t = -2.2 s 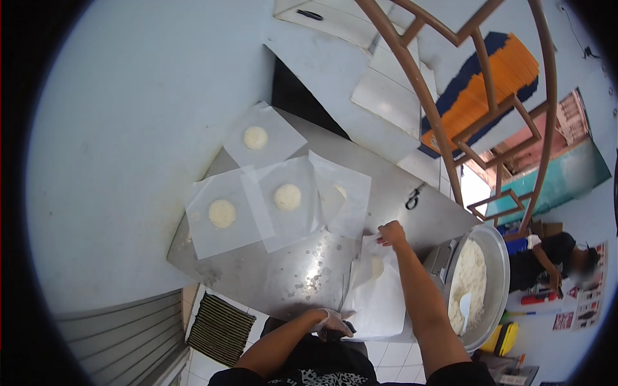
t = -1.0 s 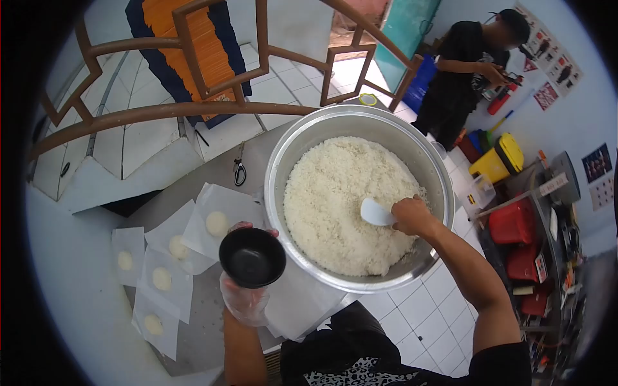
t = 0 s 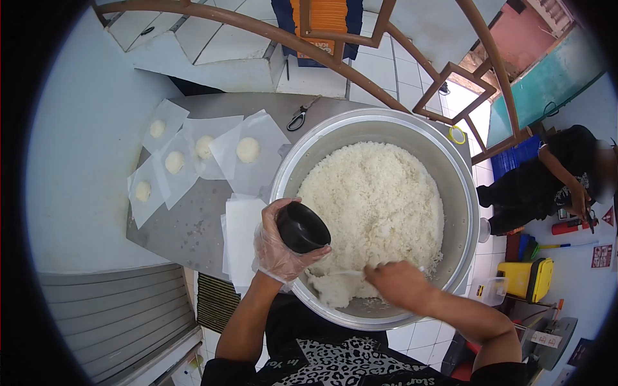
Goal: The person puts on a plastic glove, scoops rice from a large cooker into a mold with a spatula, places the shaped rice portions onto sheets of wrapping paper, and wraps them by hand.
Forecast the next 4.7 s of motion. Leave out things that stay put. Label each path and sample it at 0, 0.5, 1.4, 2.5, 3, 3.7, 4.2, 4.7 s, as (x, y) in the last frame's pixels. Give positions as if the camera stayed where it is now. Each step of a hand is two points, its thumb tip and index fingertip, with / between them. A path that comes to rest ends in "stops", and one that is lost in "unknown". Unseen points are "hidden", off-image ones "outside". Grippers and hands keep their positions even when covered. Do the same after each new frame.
black bowl mold: (302, 228) (316, 232) (317, 233) (320, 248) (330, 258) (333, 232) (335, 244) (338, 245)
white rice spatula: (342, 279) (351, 270) (406, 265) (377, 273) (372, 260) (363, 239) (354, 255) (384, 240)
left hand: (332, 251)/(288, 201) (310, 256)/(324, 212) (295, 249)/(321, 218) (311, 268)/(336, 244) (329, 286)/(338, 254) (352, 280)/(360, 227) (374, 280)/(360, 236) (366, 281)/(354, 233)
right hand: (376, 281)/(375, 271) (383, 279)/(382, 273) (415, 273)/(425, 276) (398, 288)/(397, 290) (363, 281)/(362, 281) (395, 287)/(404, 269) (387, 303)/(387, 276) (415, 279)/(412, 257)

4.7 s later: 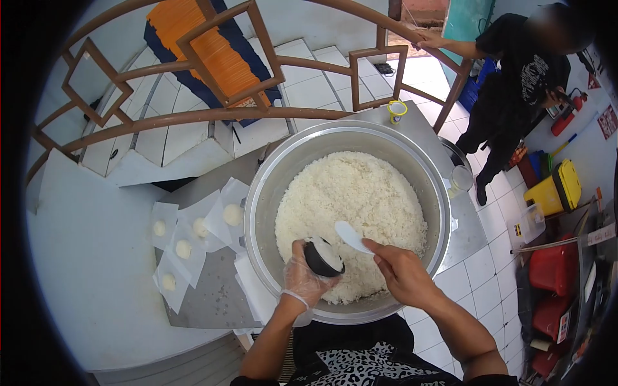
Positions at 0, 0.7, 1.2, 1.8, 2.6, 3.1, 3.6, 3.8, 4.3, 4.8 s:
black bowl mold: (323, 258) (322, 252) (328, 254) (267, 278) (320, 262) (326, 276) stops
white rice spatula: (351, 236) (356, 238) (337, 234) (362, 238) stops
rice portion with wrapping paper: (169, 282) (169, 282) (169, 282) (169, 282) (169, 282) (169, 282) (169, 282) (173, 282) (202, 309) (205, 307)
molded rice portion: (328, 254) (327, 249) (329, 255) (298, 271) (273, 283) stops
left hand: (344, 277)/(312, 242) (341, 276)/(298, 222) (339, 281)/(299, 238) (267, 289)/(245, 273) (233, 296)/(211, 247) (181, 305)/(176, 300) (193, 353)/(191, 352) (185, 340)/(182, 337) (191, 334)/(190, 329) (179, 305)/(180, 305)
right hand: (378, 258)/(367, 240) (373, 256)/(362, 249) (360, 263)/(350, 250) (378, 249)/(374, 227) (253, 348)/(253, 339) (97, 343)/(101, 348) (164, 325)/(162, 313) (183, 327)/(173, 308) (219, 334)/(213, 329) (207, 308)/(210, 305)

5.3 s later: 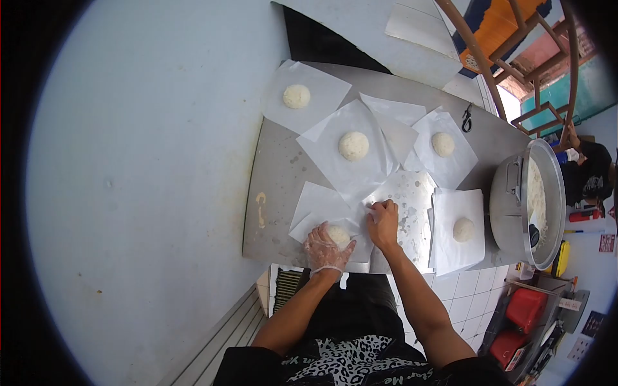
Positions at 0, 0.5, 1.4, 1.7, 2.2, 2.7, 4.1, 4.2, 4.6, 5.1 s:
rice portion with wrapping paper: (337, 236) (335, 238) (332, 242) (332, 242) (334, 245) (343, 256) (264, 164) stops
rice portion with wrapping paper: (353, 146) (353, 146) (353, 146) (353, 146) (353, 146) (353, 146) (362, 215) (363, 218) (362, 238) (361, 232)
left hand: (352, 243)/(324, 223) (324, 232)/(330, 216) (309, 242)/(312, 232) (311, 241)/(311, 238) (320, 249)/(317, 243) (353, 260)/(352, 256) (337, 248)/(337, 216) (338, 264)/(340, 231) (334, 282)/(335, 261) (335, 225)/(332, 226)
right hand: (371, 217)/(373, 207) (360, 256)/(354, 250) (356, 251)/(356, 240) (357, 245)/(354, 236) (358, 265)/(355, 248) (366, 276)/(359, 263) (385, 257)/(388, 236) (365, 275)/(370, 249) (384, 280)/(378, 268) (395, 238)/(397, 233)

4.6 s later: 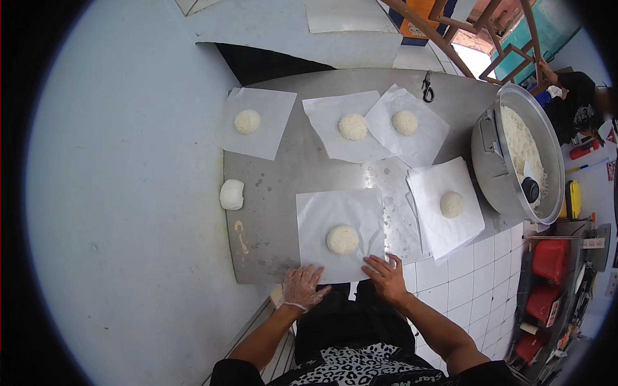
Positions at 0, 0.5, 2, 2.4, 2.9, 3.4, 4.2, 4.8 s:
rice portion with wrapping paper: (343, 240) (342, 235) (342, 236) (344, 241) (343, 239) (348, 239) (319, 225) (235, 221)
left hand: (326, 290)/(321, 270) (312, 235)/(309, 236) (317, 240)/(321, 233) (322, 259)/(326, 252) (323, 239)/(321, 235) (348, 244)/(333, 238) (316, 210)/(302, 217) (246, 223)/(225, 219)
right hand: (375, 277)/(364, 267) (374, 233)/(376, 228) (370, 254)/(366, 247) (369, 253)/(364, 246) (364, 243)/(364, 233) (371, 250)/(365, 243) (330, 238)/(321, 233) (318, 176)/(323, 152)

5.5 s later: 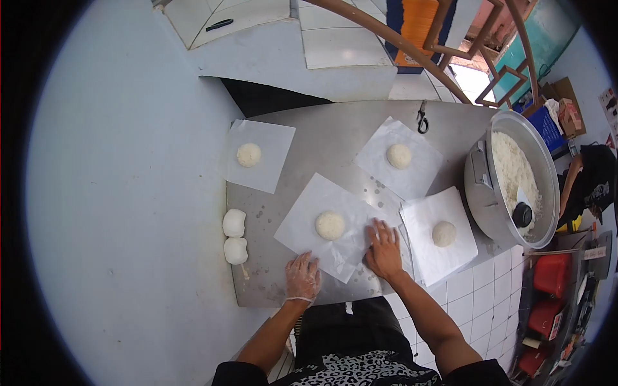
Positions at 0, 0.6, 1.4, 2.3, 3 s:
rice portion with wrapping paper: (330, 225) (342, 248) (354, 272) stops
left hand: (318, 278)/(316, 257) (350, 310)/(336, 284) (325, 287)/(321, 286) (353, 270)/(335, 251) (332, 287)/(335, 278)
right hand: (369, 249)/(370, 227) (373, 301)/(368, 281) (390, 276)/(388, 272) (376, 277)/(373, 271) (377, 285)/(370, 276)

